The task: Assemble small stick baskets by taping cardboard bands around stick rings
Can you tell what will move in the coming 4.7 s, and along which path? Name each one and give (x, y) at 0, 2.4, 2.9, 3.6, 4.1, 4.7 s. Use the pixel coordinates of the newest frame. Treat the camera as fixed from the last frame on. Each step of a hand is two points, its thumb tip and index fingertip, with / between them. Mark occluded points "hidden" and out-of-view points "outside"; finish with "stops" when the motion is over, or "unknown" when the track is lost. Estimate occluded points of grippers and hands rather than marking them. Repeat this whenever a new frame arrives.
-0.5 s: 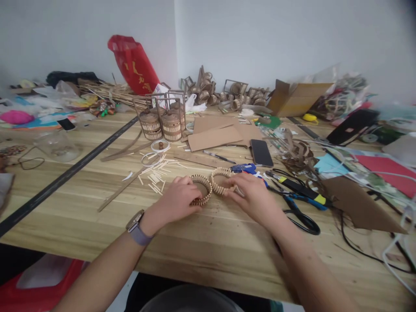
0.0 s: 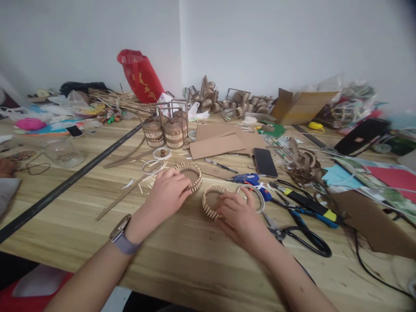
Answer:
stick ring basket: (188, 177) (203, 166) stops
stick ring basket: (215, 202) (209, 209) (209, 207) (211, 208) (207, 206) (210, 213)
brown cardboard strip: hidden hidden (387, 104) (221, 207) (212, 190) (217, 225)
left hand: (191, 190)/(188, 193) (215, 227)/(205, 222) (215, 229)/(210, 218) (219, 211)/(221, 204) (178, 193)/(180, 192) (201, 231)/(208, 222)

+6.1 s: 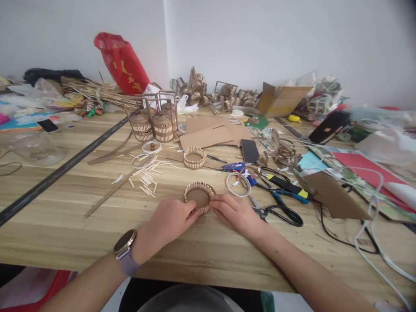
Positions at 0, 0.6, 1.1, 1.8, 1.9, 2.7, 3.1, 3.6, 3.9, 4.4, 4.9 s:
stick ring basket: (199, 198) (198, 198) (198, 198) (199, 198) (199, 198) (201, 201) (202, 201) (202, 202) (201, 201) (201, 200) (197, 189)
brown cardboard strip: (209, 196) (228, 131) stops
brown cardboard strip: hidden (244, 172) (216, 209) (202, 176) (202, 178) (216, 198) (215, 199) (209, 210) (206, 212) (202, 214) (224, 177)
left hand: (198, 210)/(189, 213) (199, 211)/(192, 204) (198, 195)/(201, 182) (177, 177)/(180, 181) (176, 180)/(178, 185) (187, 211)/(198, 199) (190, 217)/(200, 214) (197, 213)/(196, 218) (197, 214)/(194, 219) (198, 215)/(194, 219) (195, 201)/(190, 193)
right hand: (215, 206)/(209, 206) (253, 167)/(251, 167) (220, 187)/(219, 190) (224, 179)/(222, 185) (224, 181)/(221, 184) (222, 215)/(218, 212) (217, 221)/(202, 219) (211, 216)/(204, 220) (208, 217)/(204, 220) (206, 216)/(204, 215) (224, 197)/(217, 198)

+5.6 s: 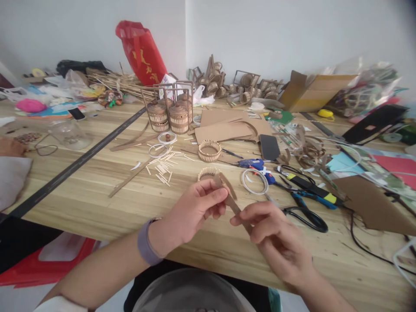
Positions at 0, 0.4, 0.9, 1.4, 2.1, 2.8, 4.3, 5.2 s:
brown cardboard strip: (233, 203) (221, 192) (214, 186) (223, 198) (224, 208) (226, 209) (217, 207) (213, 220)
left hand: (233, 190)/(227, 196) (225, 187)/(217, 197) (217, 180)/(210, 190) (226, 189)/(214, 199) (229, 197)/(218, 208) (223, 191)/(213, 202) (220, 201)/(215, 210) (182, 206)/(181, 214)
right hand: (256, 228)/(254, 244) (238, 205)/(228, 202) (239, 218)/(235, 230) (234, 208)/(229, 208) (237, 219)/(234, 225) (243, 224)/(242, 235) (243, 209)/(240, 219) (246, 226)/(254, 240)

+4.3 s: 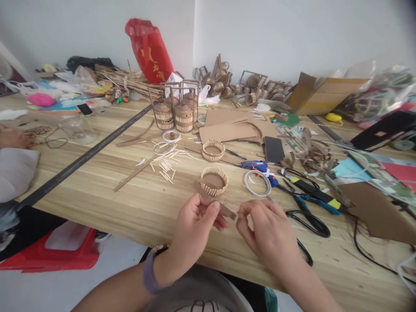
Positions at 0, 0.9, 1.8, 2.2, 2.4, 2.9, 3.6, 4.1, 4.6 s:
brown cardboard strip: (220, 205) (215, 218) (236, 217) (230, 219) (214, 215) (212, 215) (215, 220) (214, 222) (211, 220)
white tape roll: (257, 184) (257, 184) (256, 181) (254, 185) (230, 197) (227, 199) (235, 245) (217, 231) (217, 232)
left hand: (223, 200)/(217, 209) (184, 204)/(183, 211) (193, 226)/(205, 219) (200, 227)/(208, 220) (202, 222)/(207, 219) (199, 225)/(207, 226) (207, 244)/(209, 235) (203, 249)/(208, 235) (198, 249)/(202, 240)
right hand: (245, 209)/(242, 219) (247, 227)/(254, 241) (257, 196)/(259, 197) (251, 202)/(251, 205) (231, 218)/(228, 224) (225, 222)/(218, 223) (225, 234)/(233, 243) (208, 217)/(211, 223) (206, 217)/(209, 224)

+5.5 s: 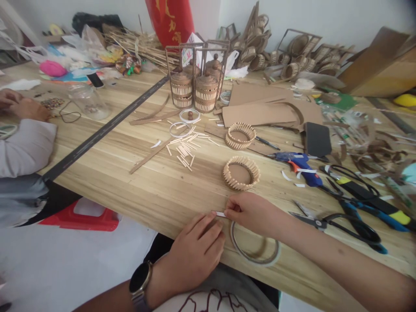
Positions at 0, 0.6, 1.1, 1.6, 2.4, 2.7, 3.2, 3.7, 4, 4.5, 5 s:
brown cardboard strip: (239, 222) (231, 219) (231, 215) (233, 213) (234, 218) (233, 221) (237, 224) stops
white tape roll: (255, 241) (253, 241) (254, 243) (252, 242) (246, 246) (245, 250) (263, 253) (260, 251) (260, 251) (258, 252) (266, 244)
left hand: (220, 246)/(223, 236) (222, 211)/(221, 213) (224, 218)/(227, 222) (227, 218)/(230, 222) (228, 213)/(225, 218) (222, 208)/(220, 213) (210, 211)/(212, 208) (232, 217)/(224, 228) (235, 221)/(229, 229) (232, 217)/(228, 228) (217, 206)/(222, 208)
right hand: (230, 210)/(232, 221) (230, 210)/(233, 220) (233, 213)/(234, 221) (235, 213)/(232, 222) (234, 213)/(231, 220) (238, 228)/(235, 235) (237, 220)/(242, 226) (238, 221)/(237, 224) (239, 223)/(238, 226) (241, 222)/(244, 230) (246, 220)/(247, 221)

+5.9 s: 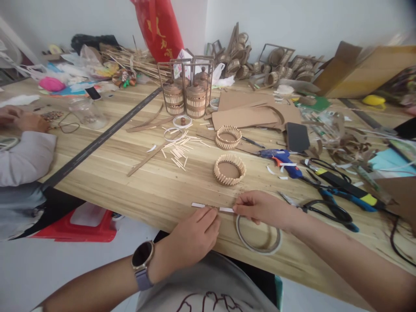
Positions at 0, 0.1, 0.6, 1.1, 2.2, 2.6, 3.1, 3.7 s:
brown cardboard strip: (219, 210) (219, 209) (222, 210) (222, 211) (223, 211) (229, 216) (233, 216) hidden
left hand: (218, 232)/(220, 219) (218, 233)/(220, 219) (216, 236)/(222, 222) (216, 237)/(221, 223) (229, 235)/(225, 220) (223, 215)/(222, 215) (228, 217)/(224, 226) (232, 212)/(227, 222)
right hand: (231, 210)/(241, 216) (232, 211)/(242, 218) (234, 213)/(245, 220) (236, 214)/(246, 220) (235, 213)/(239, 219) (234, 212)/(240, 220) (238, 212)/(239, 222) (241, 212)/(239, 217)

